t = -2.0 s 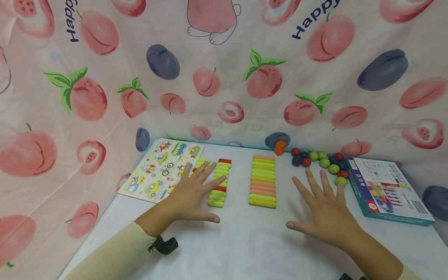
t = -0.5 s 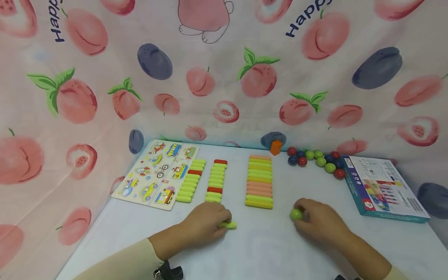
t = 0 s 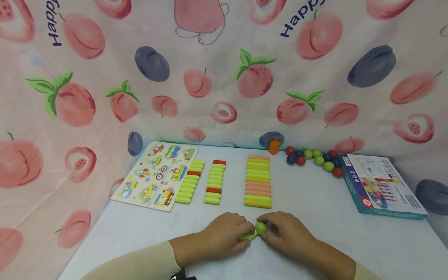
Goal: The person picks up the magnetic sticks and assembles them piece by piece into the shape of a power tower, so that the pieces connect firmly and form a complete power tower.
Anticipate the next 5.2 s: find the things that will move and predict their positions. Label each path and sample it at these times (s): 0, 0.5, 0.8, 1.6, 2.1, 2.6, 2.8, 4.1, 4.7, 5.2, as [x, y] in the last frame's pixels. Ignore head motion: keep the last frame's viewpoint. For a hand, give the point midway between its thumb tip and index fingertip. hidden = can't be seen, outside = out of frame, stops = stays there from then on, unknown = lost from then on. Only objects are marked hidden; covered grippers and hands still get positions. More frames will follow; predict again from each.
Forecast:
green magnetic ball: [260, 228] hidden hidden hidden hidden [256, 255] [251, 255] [251, 255] [251, 255] [242, 250]
short green magnetic stick: [249, 236] [254, 252] [250, 243] [248, 230] [251, 232] [258, 238] [255, 240] stops
red magnetic ball: [337, 172] [336, 171] [323, 182] [285, 214] [264, 227] [259, 222] [258, 223] [259, 225] [260, 224] [264, 227]
short green magnetic stick: [212, 201] [212, 201] [212, 201] [212, 201] [212, 201] [212, 201] [216, 200] [245, 226] [245, 226] [249, 223]
short green magnetic stick: [213, 196] [213, 196] [213, 196] [213, 196] [213, 196] [213, 196] [213, 196] [221, 193] [235, 245] [233, 232]
left hand: [251, 238] [254, 246] [252, 244] [251, 233] [254, 234] [250, 235] [218, 203] [226, 203] [237, 241] [239, 243]
right hand: [259, 228] [336, 170] [339, 175] [285, 214] [263, 228] [260, 222] [259, 223] [258, 226] [259, 225] [262, 230]

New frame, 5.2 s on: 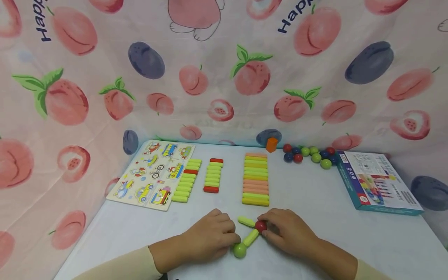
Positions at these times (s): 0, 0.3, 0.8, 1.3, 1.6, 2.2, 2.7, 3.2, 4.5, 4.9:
green magnetic ball: [239, 250] [226, 239] [224, 226] hidden hidden hidden [230, 219] [242, 215] stops
short green magnetic stick: [251, 238] [241, 245] [233, 243] [231, 246] [226, 248] hidden hidden [235, 229] stops
red magnetic ball: [261, 226] [257, 248] [244, 255] [240, 261] [227, 263] [226, 268] [227, 255] [227, 243] stops
short green magnetic stick: [246, 222] [251, 231] [250, 239] [248, 245] [241, 254] [243, 257] [240, 248] [243, 244] stops
short green magnetic stick: [230, 232] [229, 225] [234, 221] [235, 223] [240, 228] [247, 233] [241, 230] [250, 229] stops
red magnetic ball: [298, 158] [298, 158] [297, 159] [300, 170] [286, 213] [257, 234] [254, 241] [259, 244] stops
short red magnetic stick: [211, 189] [211, 189] [211, 189] [211, 189] [211, 189] [211, 189] [211, 189] [211, 189] [241, 207] [244, 204]
left hand: [236, 242] [231, 236] [234, 222] [235, 224] [239, 227] [244, 244] [241, 250] [230, 242] [243, 206] [246, 206]
right hand: [259, 228] [255, 252] [295, 163] [300, 173] [285, 212] [256, 234] [252, 242] [256, 246] stops

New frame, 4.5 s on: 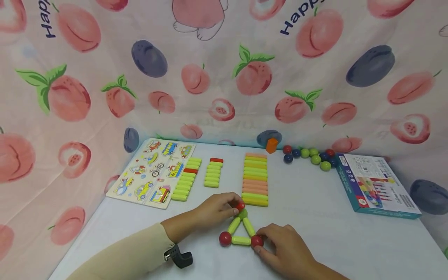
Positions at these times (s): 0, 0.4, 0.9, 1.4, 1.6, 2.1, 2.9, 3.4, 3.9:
green magnetic ball: [242, 213] [242, 213] [232, 223] [235, 246] [236, 246] [236, 246] [238, 256] [269, 253] [269, 254]
short green magnetic stick: [234, 226] [234, 226] [240, 237] [252, 247] [253, 247] [253, 247] [254, 250] [263, 235] [258, 234]
red magnetic ball: [225, 239] [225, 239] [249, 253] [268, 249] [268, 250] [269, 248] [269, 244] [256, 218] [253, 219]
short green magnetic stick: [241, 240] [241, 240] [256, 237] [260, 233] [260, 233] [260, 233] [256, 233] [249, 228] [243, 231]
short green magnetic stick: [249, 227] [249, 227] [246, 223] [245, 230] [245, 230] [245, 230] [242, 236] [254, 247] [250, 248]
red magnetic ball: [257, 242] [257, 242] [261, 223] [252, 218] [253, 218] [253, 218] [245, 222] [235, 239] [236, 242]
short red magnetic stick: [240, 207] [243, 204] [232, 215] [236, 238] [236, 238] [236, 238] [238, 250] [274, 247] [273, 249]
short green magnetic stick: [211, 184] [211, 184] [211, 184] [211, 184] [211, 184] [212, 188] [247, 212] [242, 237] [238, 236]
left hand: [242, 206] [245, 205] [237, 220] [236, 232] [219, 199] [213, 190] [247, 215] [243, 239] [240, 239]
right hand: [255, 243] [255, 243] [261, 224] [260, 216] [267, 228] [264, 250] [265, 244] [258, 217] [267, 227]

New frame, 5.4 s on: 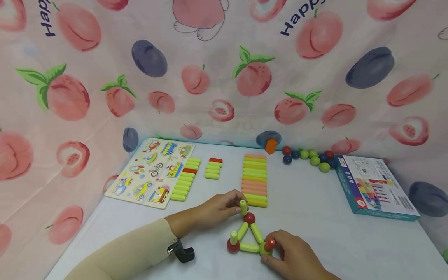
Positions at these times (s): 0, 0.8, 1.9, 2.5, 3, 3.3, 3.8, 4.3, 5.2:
green magnetic ball: [265, 250] [264, 250] [263, 254] [263, 254] [263, 254] [263, 254] [263, 254] [261, 255] [260, 223]
short green magnetic stick: [257, 233] [257, 233] [257, 233] [257, 233] [257, 233] [257, 233] [257, 233] [257, 233] [247, 226]
red magnetic ball: [249, 219] [248, 219] [247, 221] [247, 221] [248, 221] [247, 221] [248, 222] [247, 222] [232, 229]
short green magnetic stick: [242, 231] [242, 231] [242, 231] [242, 231] [242, 231] [242, 231] [242, 231] [242, 231] [242, 241]
short green magnetic stick: [249, 247] [249, 247] [249, 247] [249, 247] [249, 247] [249, 247] [249, 247] [249, 247] [258, 236]
red magnetic ball: [233, 247] [233, 247] [233, 247] [233, 247] [233, 247] [233, 247] [233, 247] [233, 247] [254, 257]
short red magnetic stick: [270, 245] [268, 245] [267, 248] [267, 248] [267, 248] [267, 248] [267, 248] [266, 248] [263, 216]
short green magnetic stick: [234, 238] [234, 238] [234, 238] [234, 238] [234, 238] [234, 238] [234, 238] [234, 238] [256, 249]
short green magnetic stick: [244, 208] [249, 211] [248, 212] [249, 212] [248, 212] [248, 214] [247, 214] [247, 214] [231, 225]
dark blue magnetic ball: [287, 159] [287, 159] [287, 159] [286, 160] [270, 168] [248, 203] [247, 204] [247, 204] [227, 217]
left hand: [245, 207] [251, 210] [250, 213] [251, 213] [251, 213] [250, 213] [250, 213] [249, 214] [225, 202]
right hand: [263, 253] [262, 253] [282, 198] [286, 160] [270, 168] [248, 199] [260, 202] [262, 258] [265, 224]

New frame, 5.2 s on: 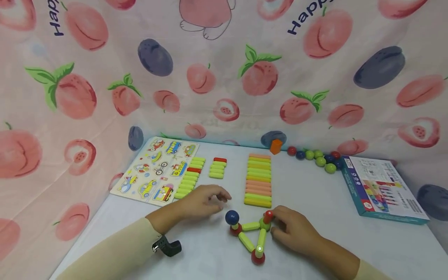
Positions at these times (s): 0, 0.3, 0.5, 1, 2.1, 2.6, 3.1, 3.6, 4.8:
green magnetic ball: [330, 168] [330, 168] [330, 168] hidden [283, 190] [272, 210] [261, 227] stops
green magnetic ball: [321, 162] [321, 162] [321, 162] [321, 162] [321, 162] [321, 162] [320, 161] [319, 163] [226, 233]
left hand: [229, 202] [219, 178] [218, 176] [229, 205] [238, 227] stops
right hand: [269, 224] [271, 221] [274, 215] [315, 170] [284, 186] [278, 199] [318, 162] [319, 162] [278, 219]

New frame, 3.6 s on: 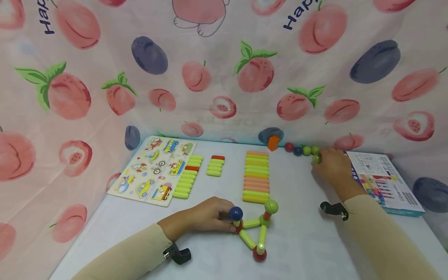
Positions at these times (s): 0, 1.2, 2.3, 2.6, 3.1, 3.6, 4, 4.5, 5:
green magnetic ball: [265, 221] [265, 221] [265, 221] [265, 221] [265, 221] [265, 221] [265, 221] [265, 221] [253, 237]
short green magnetic stick: [251, 223] [251, 223] [251, 223] [251, 223] [251, 223] [251, 223] [251, 223] [251, 223] [236, 222]
red magnetic ball: [237, 227] [237, 227] [232, 214] stops
short green magnetic stick: [248, 239] [248, 239] [248, 239] [248, 239] [248, 239] [248, 239] [248, 239] [248, 239] [228, 222]
short green magnetic stick: [263, 233] [263, 233] [263, 233] [263, 233] [263, 233] [263, 233] [263, 233] [263, 233] [239, 240]
red magnetic ball: [260, 255] [260, 255] [260, 255] [260, 255] [260, 255] [260, 255] [260, 255] [260, 255] [223, 248]
short red magnetic stick: [267, 216] [267, 216] [267, 216] [267, 216] [267, 216] [267, 216] [267, 216] [267, 216] [255, 234]
short green magnetic stick: [261, 247] [261, 247] [261, 247] [261, 247] [261, 247] [261, 247] [261, 247] [261, 247] [224, 241]
short green magnetic stick: [237, 223] [236, 223] [230, 208] stops
dark blue magnetic ball: [236, 214] [236, 214] [236, 214] [236, 214] [236, 214] [236, 214] [236, 214] [236, 214] [231, 198]
green magnetic ball: [272, 207] [272, 207] [272, 207] [272, 207] [272, 207] [272, 207] [272, 207] [272, 207] [258, 225]
green magnetic ball: [316, 159] [224, 231] stops
long yellow magnetic stick: [256, 201] [256, 201] [254, 200] [254, 200] [262, 210] [249, 212] [245, 214] [243, 216] [244, 217]
left hand: [238, 227] [239, 227] [234, 211] stops
right hand: [316, 158] [276, 215] [263, 206] [263, 207] [266, 211] [250, 214] [247, 216] [249, 217] [254, 235]

